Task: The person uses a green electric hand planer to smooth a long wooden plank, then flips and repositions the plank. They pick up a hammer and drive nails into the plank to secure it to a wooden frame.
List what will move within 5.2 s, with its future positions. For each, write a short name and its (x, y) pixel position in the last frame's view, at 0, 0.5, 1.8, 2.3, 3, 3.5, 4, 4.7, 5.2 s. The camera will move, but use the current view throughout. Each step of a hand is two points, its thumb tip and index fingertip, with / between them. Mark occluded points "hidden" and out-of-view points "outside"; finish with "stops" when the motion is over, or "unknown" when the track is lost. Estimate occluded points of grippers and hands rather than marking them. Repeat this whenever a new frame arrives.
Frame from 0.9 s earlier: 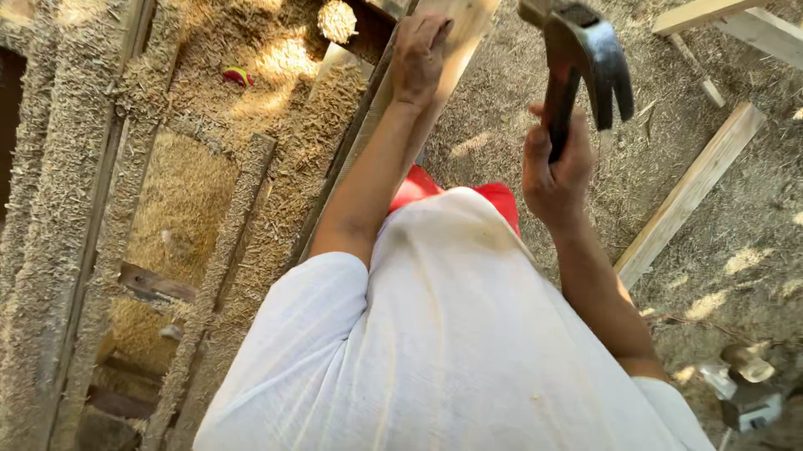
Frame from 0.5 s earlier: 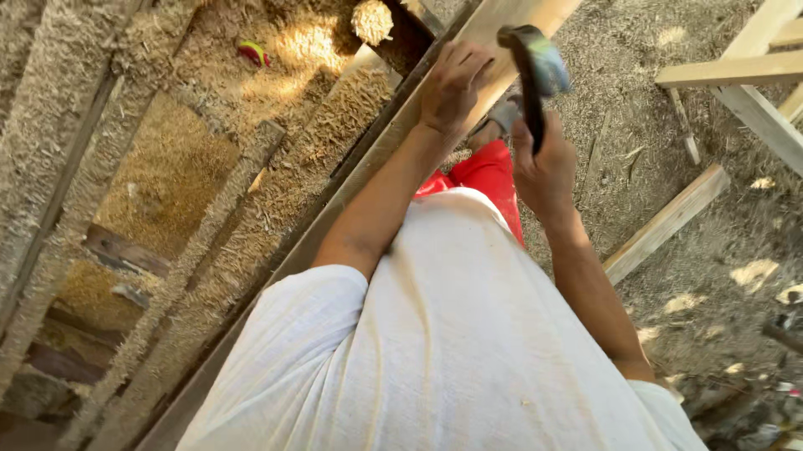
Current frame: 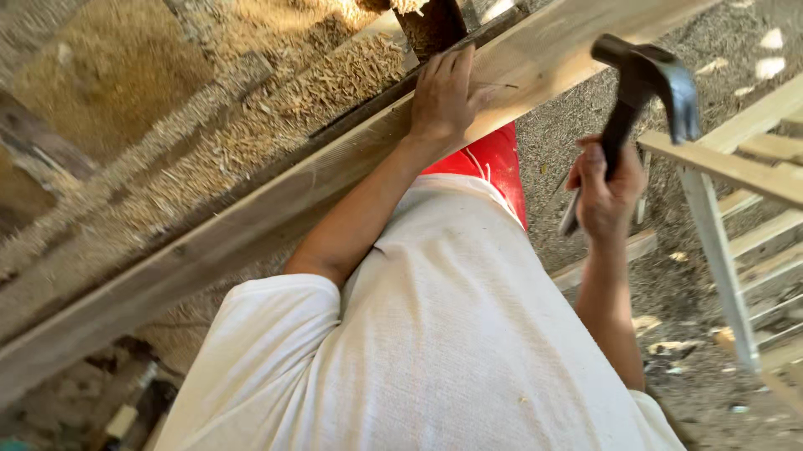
claw hammer with black handle: (627, 110) outside outside outside (636, 87) (591, 93) (580, 90) (610, 29) (574, 44)
long wooden plank: (301, 194) (301, 194) (396, 100) (423, 89) (545, 112) (560, 108) (552, 117) (527, 110) (528, 113)
left hand: (493, 96)/(477, 47) (492, 144)/(484, 147) (481, 140)/(490, 145) (484, 129)/(492, 137) (455, 95)/(460, 106) (448, 91)/(443, 100) (450, 97)/(451, 101) (450, 91)/(438, 108) (446, 95)/(445, 101)
right hand: (591, 143)/(584, 140) outside outside outside (651, 84)/(653, 82) (585, 86)/(582, 84) (581, 81)/(588, 78) (614, 22)/(608, 12) (583, 39)/(603, 29)

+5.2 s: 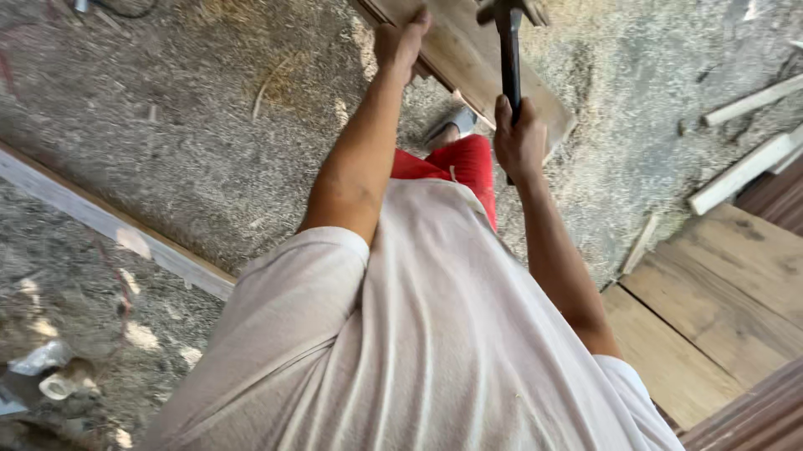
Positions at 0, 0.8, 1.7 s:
claw hammer with black handle: (509, 65) outside outside
long wooden plank: (458, 44) (447, 44) (349, 82)
left hand: (431, 3)/(418, 21) (482, 80)/(482, 110) (408, 181)/(411, 177)
right hand: (502, 98)/(508, 116) outside (427, 190)/(429, 189)

